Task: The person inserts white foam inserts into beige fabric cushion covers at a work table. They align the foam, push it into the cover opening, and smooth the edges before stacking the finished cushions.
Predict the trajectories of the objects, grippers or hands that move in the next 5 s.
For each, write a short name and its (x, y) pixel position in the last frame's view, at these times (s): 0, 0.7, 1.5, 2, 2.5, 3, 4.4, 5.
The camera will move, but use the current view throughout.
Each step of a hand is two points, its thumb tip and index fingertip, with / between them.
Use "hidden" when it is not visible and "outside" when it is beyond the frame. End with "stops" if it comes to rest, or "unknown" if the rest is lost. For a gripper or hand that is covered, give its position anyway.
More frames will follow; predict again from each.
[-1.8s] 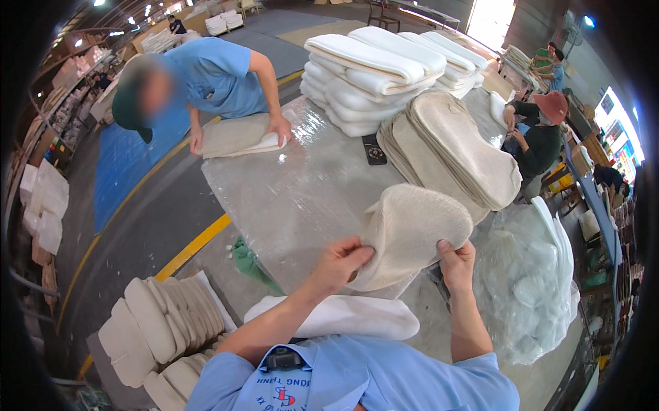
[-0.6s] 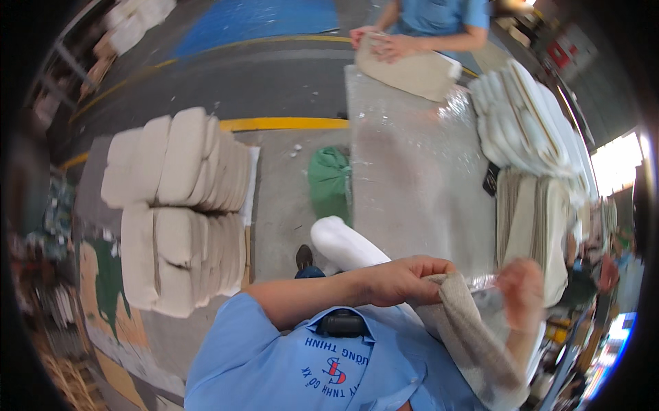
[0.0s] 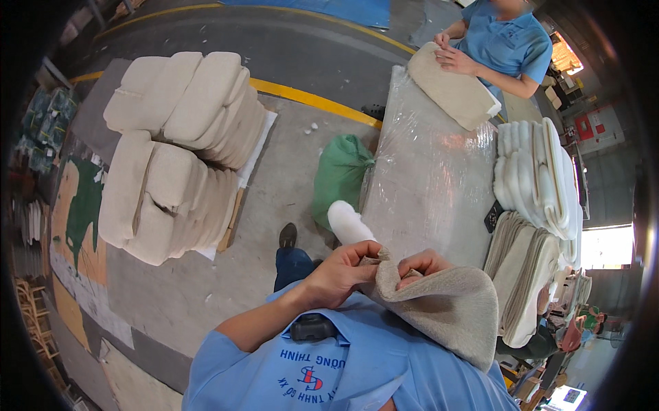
beige fabric cushion cover: (443, 306) (418, 282) (384, 240) (379, 241) (373, 249) (373, 268) (407, 324) (399, 312)
left hand: (383, 267)/(390, 259) (357, 247)/(366, 252) (326, 203)/(335, 212) (329, 206)/(335, 211) (328, 231)/(340, 211) (334, 228)/(349, 212) (421, 317)/(421, 328) (417, 325)/(403, 322)
right hand: (400, 286)/(391, 286) (378, 265)/(376, 262) (356, 191)/(344, 187) (354, 190)/(342, 187) (425, 236)/(408, 228) (420, 336)/(428, 319) (391, 344)/(412, 350) (392, 341)/(404, 348)

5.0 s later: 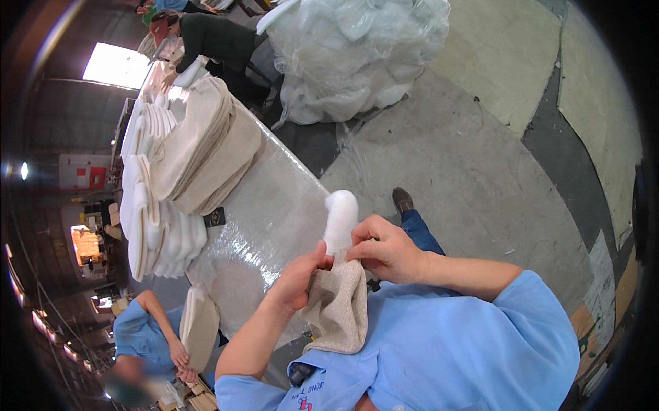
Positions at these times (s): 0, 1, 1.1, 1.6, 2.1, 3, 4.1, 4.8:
beige fabric cushion cover: (338, 306) (329, 297) (326, 302) (327, 300) (328, 300) (319, 258) (356, 268) (407, 262)
white foam insert: (341, 221) (341, 221) (341, 221) (341, 221) (341, 221) (337, 190) (360, 207) hidden
left hand: (328, 251)/(340, 258) (348, 261)/(345, 265) (351, 260)/(347, 266) (358, 266)/(345, 262) (352, 262)/(340, 262) (339, 199)/(332, 205) (356, 203)/(362, 214) (371, 195)/(377, 211)
right hand: (360, 260)/(350, 258) (353, 276)/(362, 271) (355, 272)/(368, 266) (356, 264)/(362, 251) (358, 263)/(358, 258) (341, 199)/(342, 203) (371, 199)/(363, 211) (385, 198)/(381, 211)

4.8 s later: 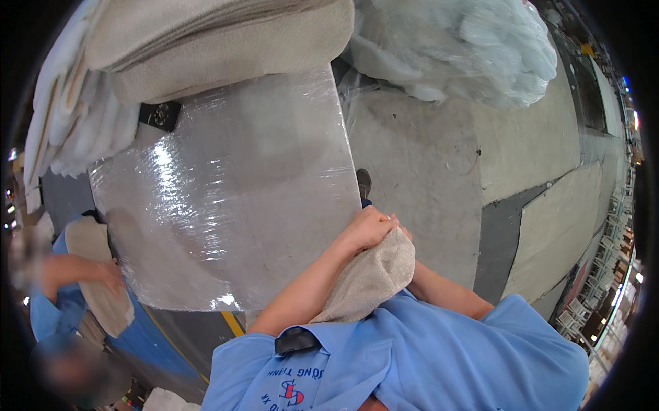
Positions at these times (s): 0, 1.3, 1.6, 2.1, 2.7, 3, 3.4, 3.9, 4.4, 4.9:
beige fabric cushion cover: (371, 277) (356, 275) (348, 272) (353, 271) (324, 286) (315, 289) (316, 233) (341, 212) (339, 255) (343, 260)
white foam insert: hidden hidden hidden hidden (281, 287) (273, 304) (220, 242) (244, 152) (326, 175) (380, 192)
left hand: (398, 217)/(388, 231) (332, 243)/(327, 248) (343, 228)/(336, 228) (403, 230)/(383, 226) (242, 299)/(246, 294) (303, 323)/(301, 315) (263, 285)/(254, 261) (271, 203)/(283, 191) (333, 208)/(332, 213) (349, 233)/(352, 230)
right hand: (394, 214)/(380, 222) (380, 247)/(371, 234) (383, 223)/(365, 223) (378, 219)/(374, 219) (396, 253)/(389, 219) (346, 329)/(305, 313) (343, 292)/(325, 259) (368, 277)/(373, 238) (346, 313)/(352, 280) (358, 312)/(356, 296)

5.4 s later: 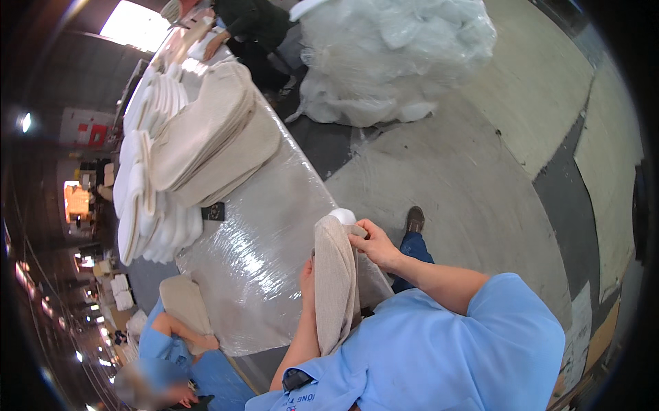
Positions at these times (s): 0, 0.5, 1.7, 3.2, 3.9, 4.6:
beige fabric cushion cover: (336, 283) (369, 278) (376, 274) (386, 266) (388, 268) (390, 271)
white foam insert: (343, 217) (366, 221) (376, 231) (364, 229) stops
left hand: (320, 257)/(326, 253) (337, 241)/(348, 245) (343, 221)/(346, 234) (355, 228)/(352, 230) (362, 236)/(359, 239) (360, 231)/(359, 236)
right hand: (349, 233)/(353, 231) (383, 217)/(376, 228) (377, 243)/(372, 253) (365, 217)/(368, 218) (375, 217)/(370, 218) (367, 221)/(372, 221)

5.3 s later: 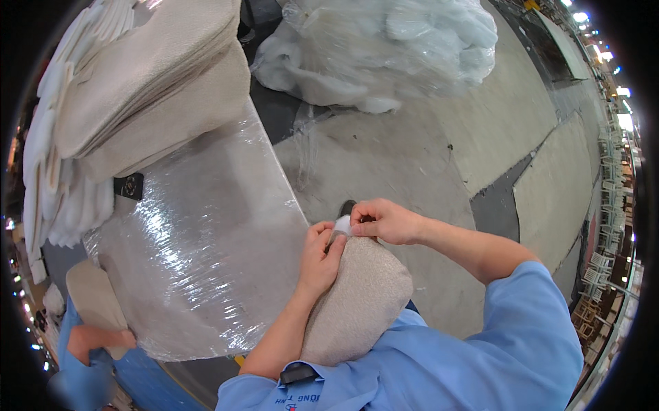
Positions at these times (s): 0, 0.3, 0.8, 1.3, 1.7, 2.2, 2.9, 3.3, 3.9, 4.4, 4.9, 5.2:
beige fabric cushion cover: (358, 300) (368, 298) (369, 298) (348, 301) (351, 305) (320, 299) (313, 296) (310, 292) (335, 291) (321, 298) (317, 296) (310, 293)
white foam insert: (343, 225) (361, 230) (264, 328) hidden hidden hidden hidden hidden hidden hidden hidden hidden
left hand: (341, 236)/(339, 239) (359, 235)/(350, 244) (354, 229)/(345, 242) (348, 234)/(342, 248) (348, 235)/(340, 245) (337, 231)/(336, 243) (337, 226)/(331, 239) (337, 226)/(329, 236) (343, 224)/(334, 233) (302, 271)/(294, 272) (264, 275)/(260, 277) (269, 300)/(266, 303)
right hand: (353, 231)/(359, 233) (369, 230)/(371, 235) (359, 234)/(359, 237) (350, 229)/(353, 237) (345, 241)/(350, 244) (352, 233)/(343, 239) (340, 247)/(326, 249) (341, 248)/(329, 250) (384, 222)/(362, 221) (380, 211)/(364, 218) (381, 202)/(360, 212) (379, 199)/(364, 204)

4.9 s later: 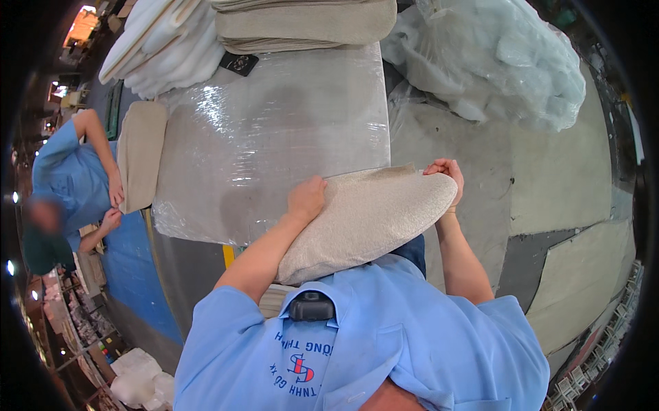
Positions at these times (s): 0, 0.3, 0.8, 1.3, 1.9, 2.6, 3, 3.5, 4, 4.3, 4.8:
beige fabric cushion cover: (366, 219) (361, 213) (350, 220) (310, 146) (340, 211) (353, 216) (381, 222) (374, 220) (394, 211) (392, 213) (386, 213)
white foam insert: hidden hidden hidden hidden (391, 160) (393, 178) (422, 194) (413, 198) (437, 197) hidden hidden
left hand: (326, 181)/(319, 184) (319, 204)/(312, 209) (283, 228)/(289, 231) (268, 141)/(283, 132) (340, 177)/(349, 182) (364, 160)/(354, 168) (396, 170)/(382, 176) (395, 176)/(384, 178) (450, 183)/(446, 188) (441, 202)/(433, 198) (434, 210)/(427, 203)
right hand: (454, 159)/(435, 160) (453, 156)/(439, 157) (392, 235)/(365, 210) (341, 191)/(342, 157) (372, 202)/(376, 191) (400, 202)/(389, 201) (412, 214)/(402, 206) (413, 200)/(393, 200) (427, 215)/(427, 211) (435, 206)/(432, 204) (432, 212)/(424, 209)

